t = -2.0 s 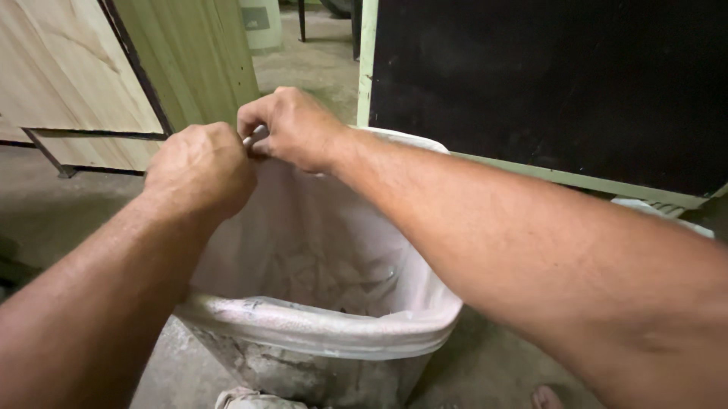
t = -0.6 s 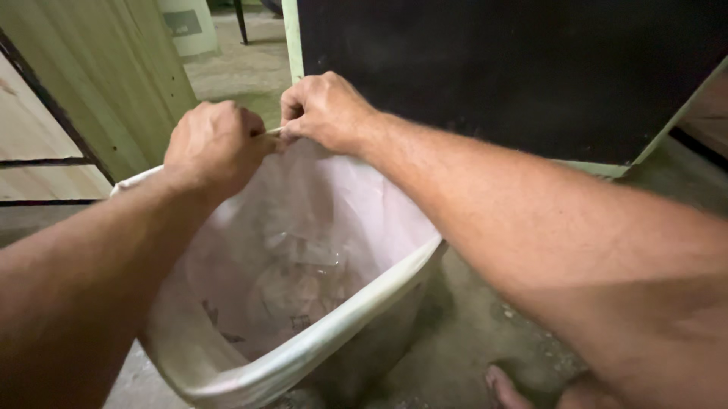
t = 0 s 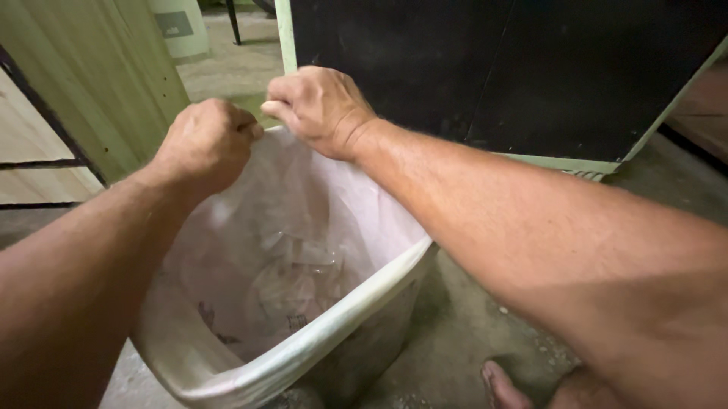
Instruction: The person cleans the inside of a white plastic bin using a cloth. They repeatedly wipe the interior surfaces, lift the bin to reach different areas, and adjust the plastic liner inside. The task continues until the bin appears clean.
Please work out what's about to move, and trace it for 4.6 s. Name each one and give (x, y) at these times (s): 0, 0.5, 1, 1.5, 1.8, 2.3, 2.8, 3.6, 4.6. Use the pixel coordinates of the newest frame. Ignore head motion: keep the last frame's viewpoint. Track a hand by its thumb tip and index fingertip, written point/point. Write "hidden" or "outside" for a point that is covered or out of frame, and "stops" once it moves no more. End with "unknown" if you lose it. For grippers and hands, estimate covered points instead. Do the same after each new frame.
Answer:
translucent plastic bin: (293, 309) (286, 307) (283, 314) (291, 312) (281, 312) (290, 317) (273, 303) (284, 305) (282, 302)
white plastic bin liner: (279, 259) (269, 257) (269, 268) (279, 265) (268, 262) (277, 266) (268, 226) (287, 238) (286, 235)
left hand: (259, 130)/(257, 128) (224, 146)/(230, 139) (238, 177)/(225, 156) (230, 152)/(222, 158) (215, 155)/(221, 156) (238, 162)/(226, 151) (187, 149)/(213, 134) (259, 138)/(255, 124) (243, 127)/(241, 118)
right hand: (269, 111)/(279, 108) (280, 131)/(283, 130) (246, 148)/(253, 145) (254, 141)/(259, 140) (273, 132)/(277, 131) (248, 142)/(256, 139) (313, 131)/(329, 130) (291, 133)/(295, 132) (302, 133)/(308, 129)

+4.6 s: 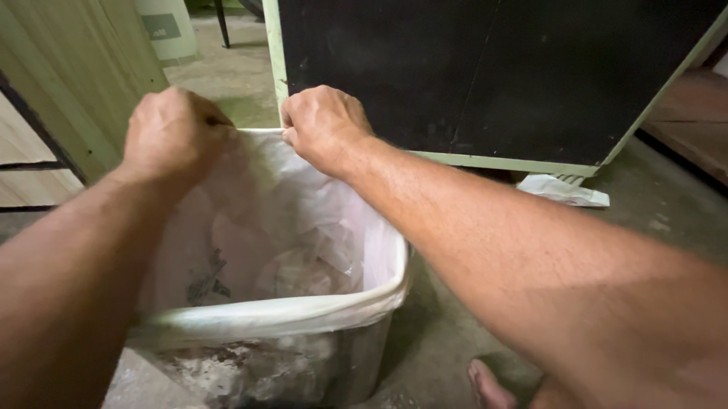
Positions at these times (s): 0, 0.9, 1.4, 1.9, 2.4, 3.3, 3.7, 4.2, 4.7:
left hand: (226, 130)/(225, 121) (252, 137)/(249, 126) (217, 137)/(219, 122) (235, 147)/(229, 132) (242, 138)/(251, 124) (170, 159)/(164, 156) (185, 156)/(161, 155) (184, 152)/(164, 151) (183, 153)/(154, 156)
right hand: (287, 136)/(293, 132) (270, 130)/(273, 128) (284, 131)/(284, 129) (269, 144)/(279, 136) (274, 134)/(279, 131) (277, 132)/(286, 132) (246, 143)/(243, 139) (196, 135)/(185, 134) (191, 137)/(188, 133)

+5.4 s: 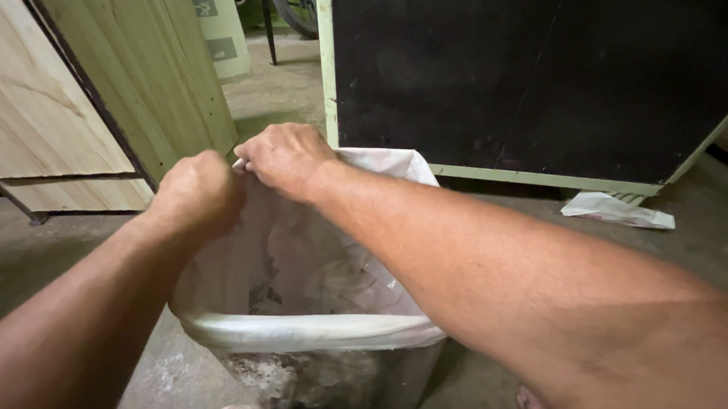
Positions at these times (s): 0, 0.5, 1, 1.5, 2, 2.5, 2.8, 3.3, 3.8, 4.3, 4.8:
translucent plastic bin: (316, 318) (326, 310) (325, 306) (319, 306) stops
white plastic bin liner: (313, 252) (321, 249) (318, 263) (319, 260) (317, 260) (314, 258) (315, 261) (311, 268) stops
left hand: (235, 192)/(221, 190) (224, 219)/(209, 223) (225, 210)/(213, 213) (215, 208)/(208, 209) (220, 212)/(207, 213) (207, 203)/(200, 207) (217, 192)/(206, 202) (195, 194)/(212, 203) (204, 213)/(201, 217) (190, 201)/(219, 212) (202, 229)/(222, 235)
right hand: (252, 162)/(246, 162) (241, 187)/(224, 152) (234, 213)/(209, 210) (240, 225)/(208, 212) (238, 228)/(207, 212) (240, 218)/(195, 197) (260, 215)/(205, 173) (254, 224)/(210, 174) (243, 211)/(207, 194) (245, 206)/(201, 192) (241, 214)/(199, 187)

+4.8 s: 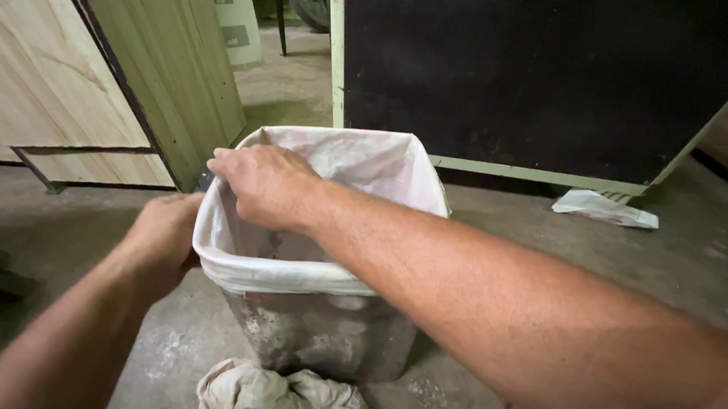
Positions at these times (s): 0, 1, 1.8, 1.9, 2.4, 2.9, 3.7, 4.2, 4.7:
white plastic bin liner: (309, 244) (308, 241) (311, 241) (309, 236) (345, 182) stops
left hand: (216, 201)/(233, 208) (214, 201)/(212, 200) (216, 183)/(209, 190) (220, 181)/(211, 190) (223, 159)/(236, 166) (231, 152)/(247, 174) (216, 175)/(215, 185) (223, 184)/(213, 192) (214, 174)/(206, 189)
right hand: (252, 189)/(214, 162) (253, 179)/(221, 161) (220, 181)/(212, 173) (226, 185)/(214, 175) (259, 195)/(239, 188) (258, 198)/(246, 191) (260, 190)/(238, 183) (259, 185)/(231, 178) (262, 195)/(229, 179)

